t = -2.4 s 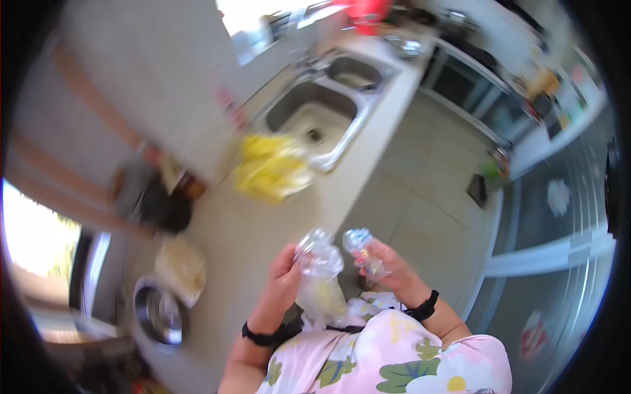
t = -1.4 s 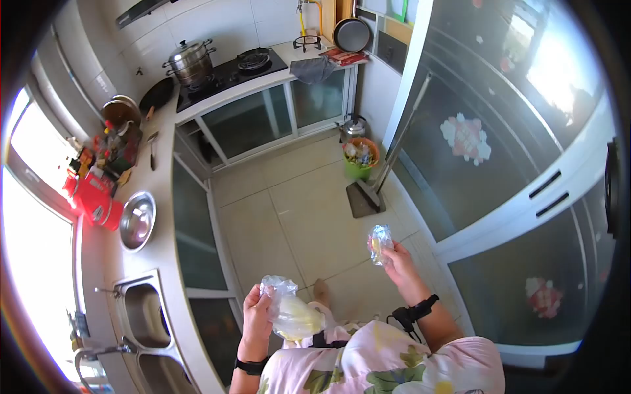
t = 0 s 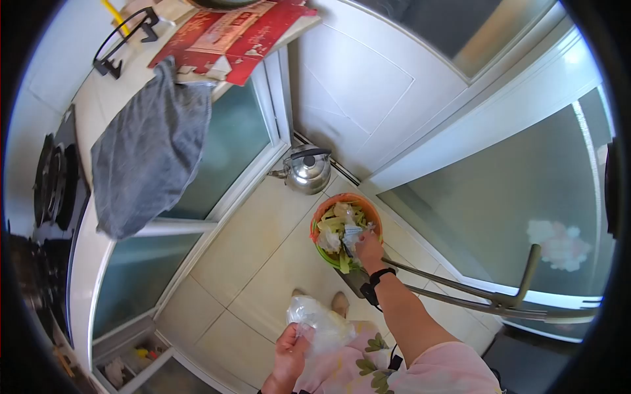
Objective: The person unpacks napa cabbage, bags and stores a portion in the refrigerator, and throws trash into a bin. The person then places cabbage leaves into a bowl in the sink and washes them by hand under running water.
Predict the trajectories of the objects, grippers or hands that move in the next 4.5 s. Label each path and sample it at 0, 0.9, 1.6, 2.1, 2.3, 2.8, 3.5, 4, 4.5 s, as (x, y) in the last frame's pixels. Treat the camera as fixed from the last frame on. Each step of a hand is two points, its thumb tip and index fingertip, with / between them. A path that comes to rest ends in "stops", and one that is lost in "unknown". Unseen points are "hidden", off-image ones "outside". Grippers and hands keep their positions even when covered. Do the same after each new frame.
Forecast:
clear bag of napa cabbage: (320, 325) outside hidden hidden hidden hidden hidden hidden hidden
left hand: (309, 331)/(310, 329) outside unknown
right hand: (358, 243)/(361, 238) (408, 378)/(406, 372) (545, 369)/(545, 366) unknown

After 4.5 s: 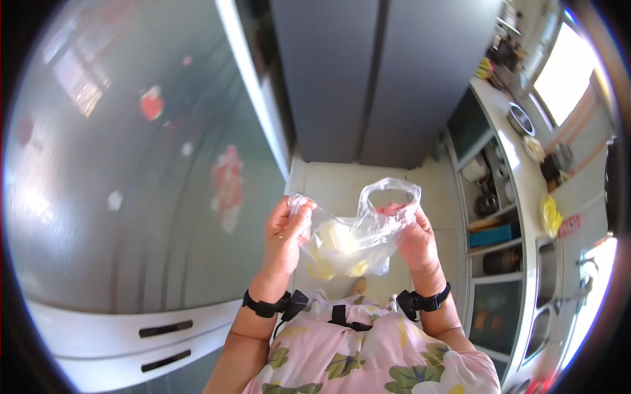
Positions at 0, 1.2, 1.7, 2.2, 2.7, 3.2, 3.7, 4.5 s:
clear bag of napa cabbage: (345, 246) (500, 143) (508, 123) (529, 109) (547, 106) (531, 103) (517, 94) (492, 93)
left hand: (306, 205)/(312, 204) (514, 136)/(514, 132) (505, 127)/(508, 127) (534, 104)/(530, 110) (538, 86)/(537, 92) (521, 113)/(520, 108) (509, 93)/(507, 92) (491, 103)/(486, 101)
right hand: (409, 218)/(398, 207) (504, 151)/(507, 146) (520, 113)/(514, 120) (535, 112)/(537, 109) (558, 111)/(555, 111) (532, 86)/(530, 89) (524, 101)/(522, 104) (505, 94)/(493, 89)

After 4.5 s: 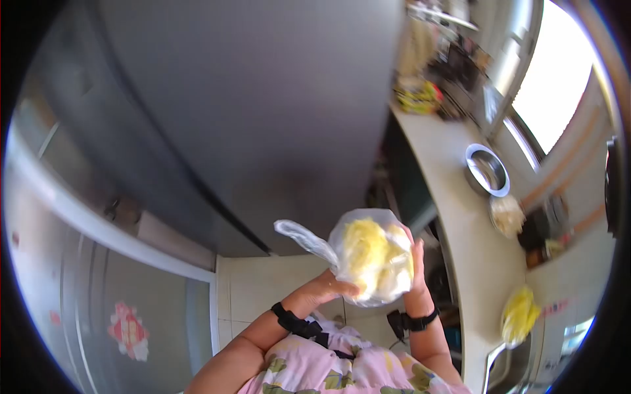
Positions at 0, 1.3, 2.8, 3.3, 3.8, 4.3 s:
clear bag of napa cabbage: (373, 258) (105, 277) (241, 8) (280, 10) (280, 14) (300, 24)
gray refrigerator door: (276, 118) (274, 60) (416, 98) (397, 64) stops
bag of green vegetables: hidden hidden (292, 42) (292, 42) (270, 38) (262, 38)
left hand: (360, 288)/(369, 257) (104, 293)/(119, 275) (233, 9)/(247, 5) (282, 17)/(271, 6) (261, 44)/(261, 30) (304, 34)/(299, 13)
right hand: (420, 237)/(394, 221) (183, 209)/(185, 204) (369, 328)/(413, 347) (364, 288)/(408, 312) (359, 278)/(402, 301) (351, 286)/(394, 306)

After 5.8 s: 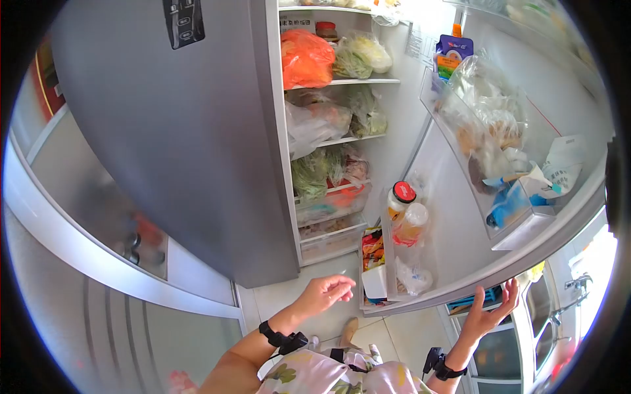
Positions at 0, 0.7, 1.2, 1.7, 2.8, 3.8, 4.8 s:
gray refrigerator door: (483, 177) (487, 162) (484, 167) (482, 173) (425, 180) stops
translucent white bag of food: (315, 120) (320, 118) (327, 123) (345, 236) (467, 316) (551, 353) hidden
left hand: (349, 285)/(355, 282) (340, 138)/(329, 110) (324, 124)/(314, 116) (326, 229)/(332, 211) (469, 320)/(475, 313) (535, 292)/(534, 293) (552, 335)/(550, 334)
right hand: (484, 286)/(517, 280) (479, 296)/(496, 294) unknown

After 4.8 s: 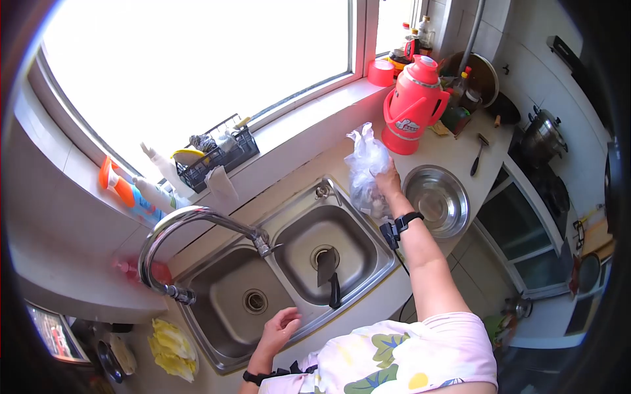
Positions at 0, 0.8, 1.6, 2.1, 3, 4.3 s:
pile of napa cabbage leaves: (174, 349) (175, 347) (177, 351) (174, 353) (171, 358) (235, 312)
translucent plastic bowl: (175, 351) (180, 348) (185, 351) (183, 351) (182, 357) (252, 283)
stainless steel bowl: (109, 361) (109, 361) (109, 361) (109, 361) outside (226, 320)
left hand: (300, 321)/(298, 310) (165, 368)/(159, 370) (174, 371)/(165, 372) (142, 387)/(146, 385) outside (237, 330)/(231, 327)
right hand: (373, 170)/(385, 151) (286, 300)/(282, 294) (179, 361)/(166, 342) (176, 358)/(161, 341) (179, 368)/(178, 368) (262, 310)/(252, 291)

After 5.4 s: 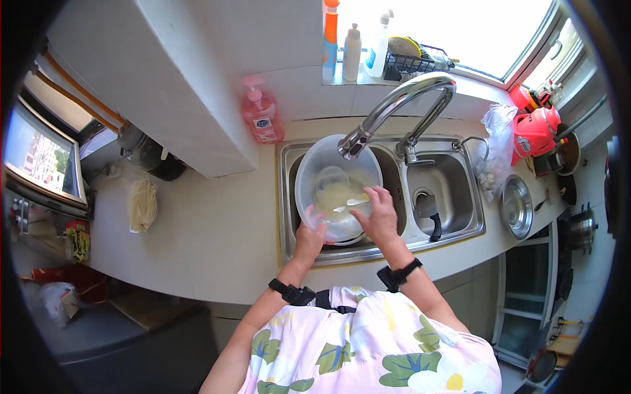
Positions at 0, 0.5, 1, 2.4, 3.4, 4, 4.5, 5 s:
translucent plastic bowl: (338, 189) (298, 179) (350, 188) (344, 191) (338, 201) (347, 177) (329, 157) (308, 165)
stainless steel bowl: (340, 231) (340, 231) (340, 231) (340, 231) (340, 231) (340, 231) (358, 207) (351, 201)
left hand: (325, 221)/(314, 205) (289, 219)/(276, 201) (338, 213)/(333, 203) (323, 209)/(327, 208) (326, 217)/(316, 206) (329, 201)/(321, 188) (302, 188)/(293, 163) (280, 199)/(273, 177)
right hand: (356, 207)/(370, 186) (388, 188)/(390, 172) (412, 203)/(421, 187) (396, 213)/(395, 209) (361, 222)/(358, 215) (370, 199)/(372, 192) (370, 204)/(378, 194) (372, 214)/(376, 207)

